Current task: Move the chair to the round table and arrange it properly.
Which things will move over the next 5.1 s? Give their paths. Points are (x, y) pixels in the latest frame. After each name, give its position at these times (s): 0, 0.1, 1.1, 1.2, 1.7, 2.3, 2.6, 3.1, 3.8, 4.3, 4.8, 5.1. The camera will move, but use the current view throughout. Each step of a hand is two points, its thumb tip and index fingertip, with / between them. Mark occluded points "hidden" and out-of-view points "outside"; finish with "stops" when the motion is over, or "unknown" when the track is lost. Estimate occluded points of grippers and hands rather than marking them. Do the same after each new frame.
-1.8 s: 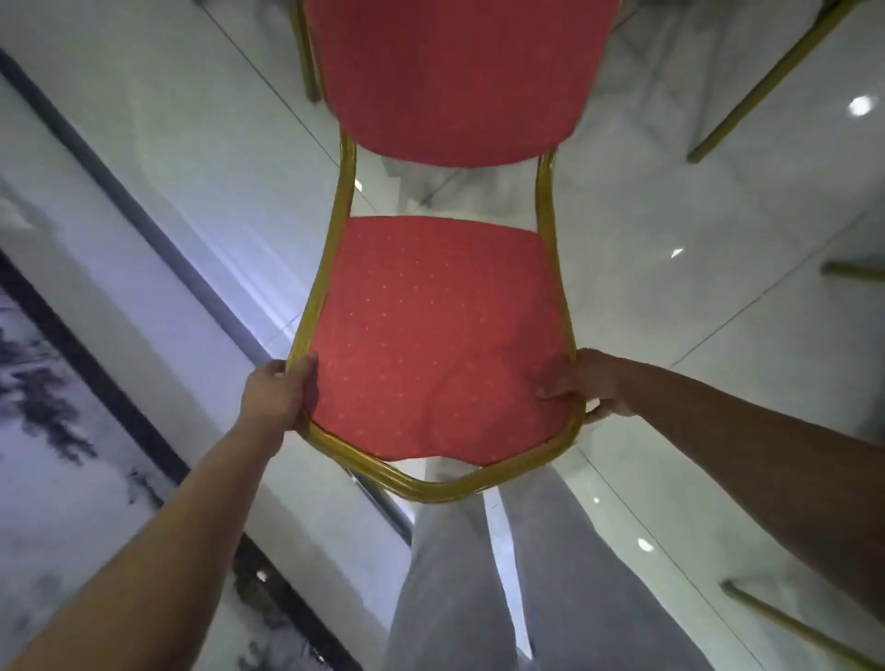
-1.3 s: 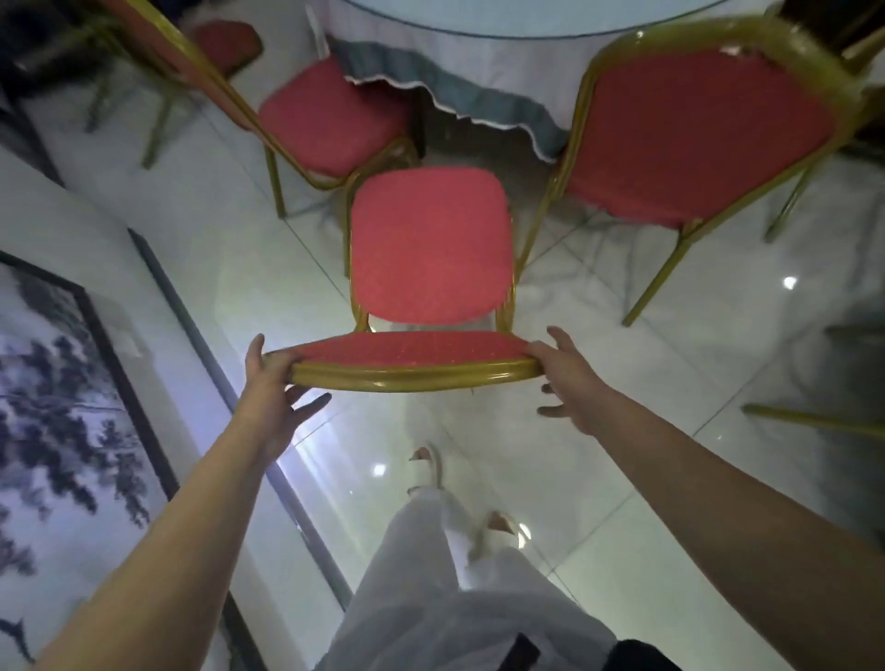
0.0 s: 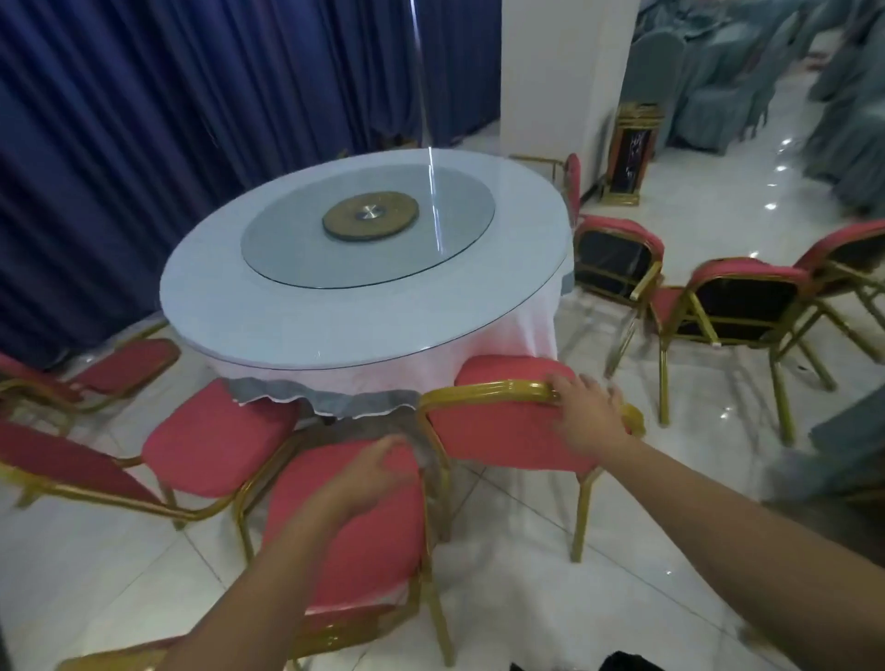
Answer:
red banquet chair with gold frame: (339, 553) (339, 553) (339, 553) (339, 553) (306, 555) (368, 491) (371, 493) (384, 463) (384, 463) hidden hidden hidden
red banquet chair with gold frame: (514, 422) (516, 415) (598, 429) (598, 429) (598, 429) (598, 429) (598, 429) hidden hidden hidden hidden hidden
left hand: (409, 477)/(412, 442) (441, 469)/(447, 425) (509, 494)/(509, 453) (435, 502)/(427, 463) outside/(123, 620) (236, 547)/(237, 523) (220, 547)/(221, 477) (18, 578)/(0, 552) outside outside outside outside
right hand: (563, 418)/(547, 381) (597, 415)/(571, 408) (571, 505)/(547, 470) (501, 554)/(473, 502) (305, 646)/(293, 651) (366, 548)/(346, 537) (273, 526)/(290, 500) (51, 476)/(69, 467) outside outside outside outside

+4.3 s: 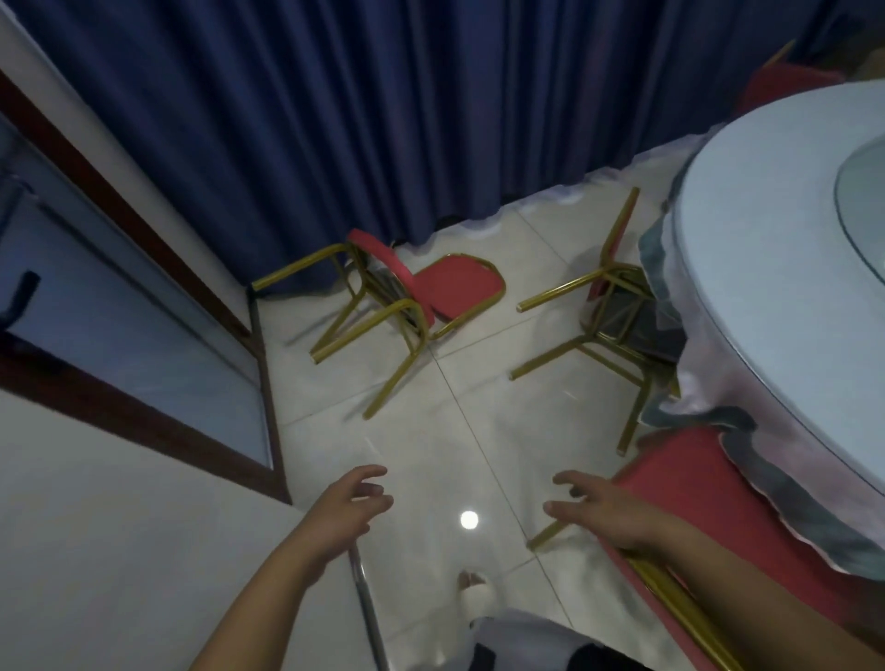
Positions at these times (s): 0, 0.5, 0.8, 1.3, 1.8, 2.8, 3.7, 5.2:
red banquet chair with gold frame: (615, 315) (615, 315) (615, 315) (615, 315) (615, 315) (624, 293) (615, 232) (488, 266)
left hand: (389, 497)/(391, 475) (366, 327)/(370, 320) (377, 242)/(383, 235) (477, 167)/(486, 162) (531, 111)/(540, 107) (603, 174)/(603, 179) (623, 118)/(650, 123) (621, 170)/(625, 187)
right hand: (541, 500)/(548, 474) (441, 304)/(457, 305) (440, 238)/(458, 244) (529, 174)/(546, 186) (582, 118)/(596, 131) (625, 186)/(639, 196) (624, 115)/(636, 115) (451, 173)/(448, 174)

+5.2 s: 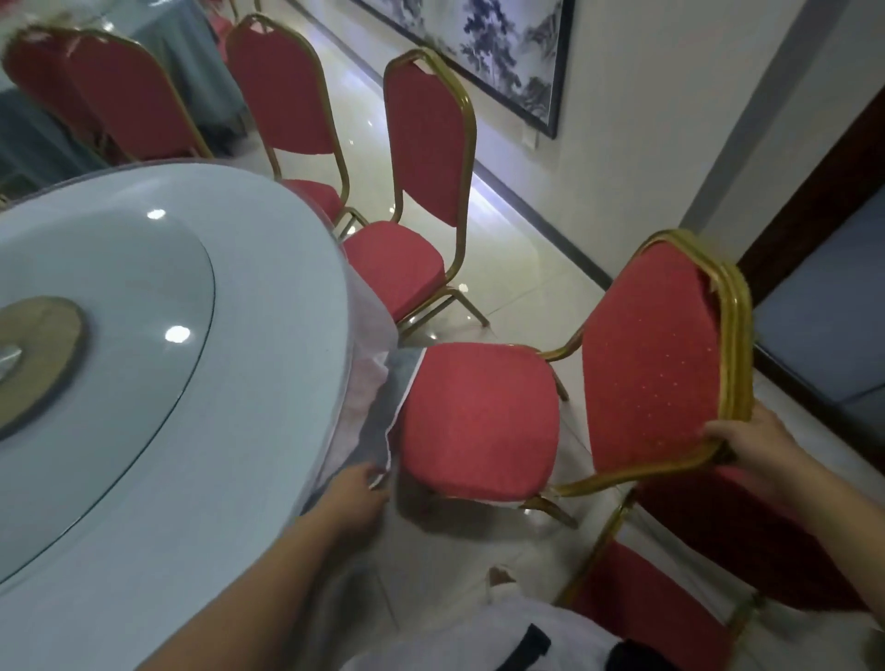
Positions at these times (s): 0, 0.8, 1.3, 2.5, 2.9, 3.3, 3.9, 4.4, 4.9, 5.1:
red banquet chair with gold frame: (574, 408) (510, 377) (495, 384) (483, 422) stops
red banquet chair with gold frame: (698, 567) (698, 567) (698, 567) (698, 567) (698, 567) (648, 621) outside outside outside outside
left hand: (385, 494)/(385, 472) (350, 479)/(320, 470) (377, 489)/(375, 467) outside outside/(556, 645) (572, 607)/(559, 607) outside outside outside outside
right hand: (695, 433)/(694, 406) (606, 380)/(601, 355) (581, 409)/(604, 389) outside outside outside outside outside outside outside

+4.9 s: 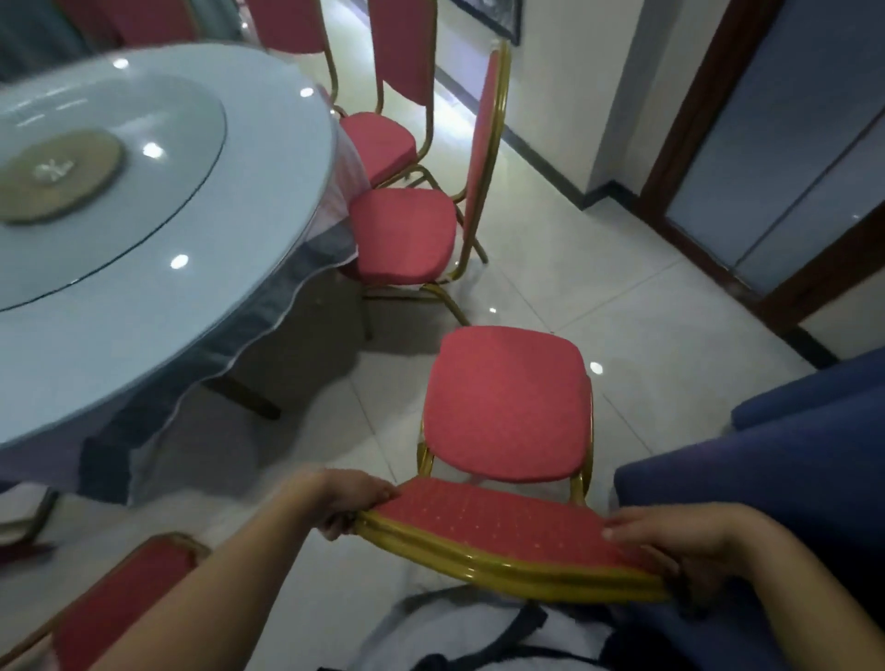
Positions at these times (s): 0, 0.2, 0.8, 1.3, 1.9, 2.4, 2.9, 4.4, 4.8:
red banquet chair with gold frame: (507, 457) (440, 502) (280, 485) (278, 405) (281, 380) (358, 366) stops
red banquet chair with gold frame: (118, 602) (118, 602) (118, 602) (118, 602) (118, 602) (118, 602) (118, 602) (99, 658) outside
left hand: (400, 494)/(381, 516) (324, 561)/(326, 579) (243, 584)/(252, 586) (236, 472)/(236, 469) (214, 515)/(223, 518) outside outside outside/(184, 664) outside
right hand: (602, 531)/(594, 535) (539, 563)/(543, 562) (377, 409)/(398, 379) (358, 336)/(375, 320) (281, 364)/(281, 360) (94, 568)/(102, 563) (2, 600)/(13, 594) (126, 569)/(139, 564) (16, 599)/(54, 579)

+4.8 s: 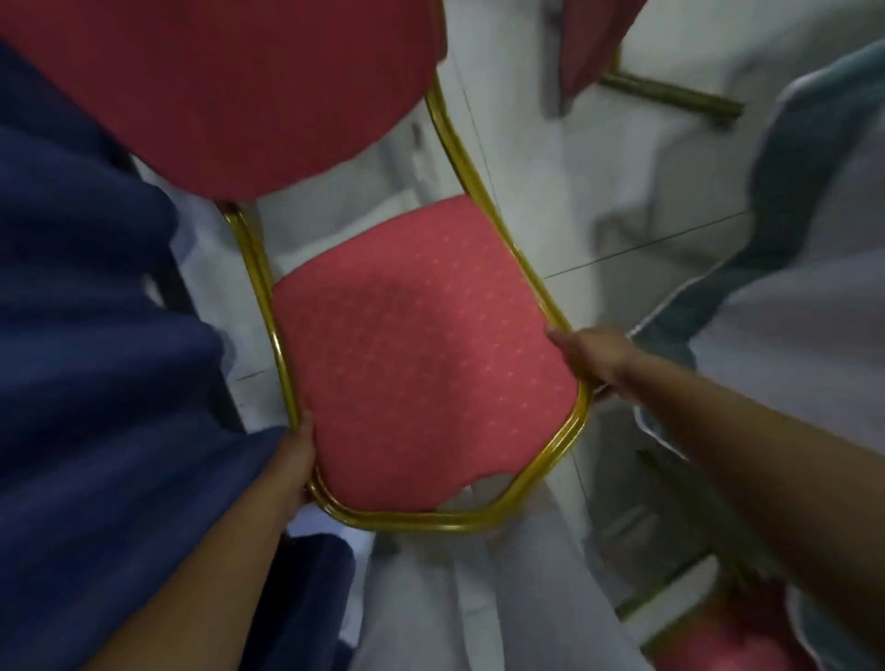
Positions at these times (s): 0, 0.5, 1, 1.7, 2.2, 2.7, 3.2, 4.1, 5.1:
red banquet chair with gold frame: (373, 249) (380, 182) (538, 316) (629, 478) (648, 389) (631, 370) (632, 365) (628, 354) (628, 354)
left hand: (309, 403)/(325, 429) outside (16, 410)/(128, 338) unknown
right hand: (546, 325)/(559, 361) (846, 378)/outside outside unknown

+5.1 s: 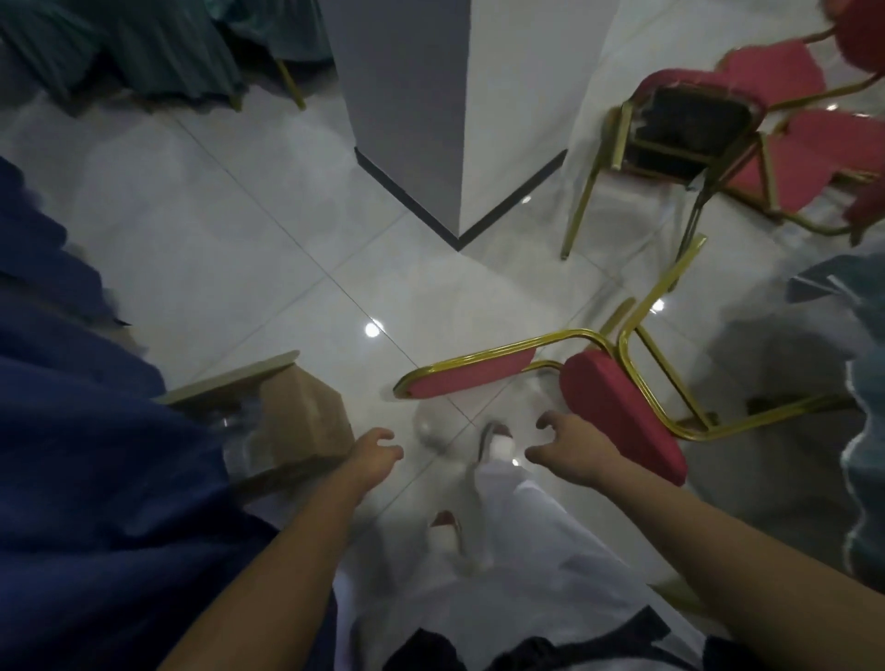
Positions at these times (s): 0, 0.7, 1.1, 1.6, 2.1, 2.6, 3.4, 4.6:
red banquet chair with gold frame: (574, 380) (541, 359) (548, 380) (622, 331) (779, 270) (833, 271) (864, 278) (836, 200)
left hand: (398, 450)/(393, 435) (417, 371)/(407, 360) (408, 383)/(413, 381) (469, 330)/(489, 291) (744, 234)/(760, 226) (869, 193)/(860, 193) outside/(872, 265) (696, 142)/(687, 155)
right hand: (525, 453)/(537, 425) (474, 347)/(469, 327) (467, 368)/(461, 366) (591, 280)/(566, 286) (786, 235)/(764, 238) (802, 324)/(800, 309) (796, 361)/(815, 346) (774, 154)/(821, 152)

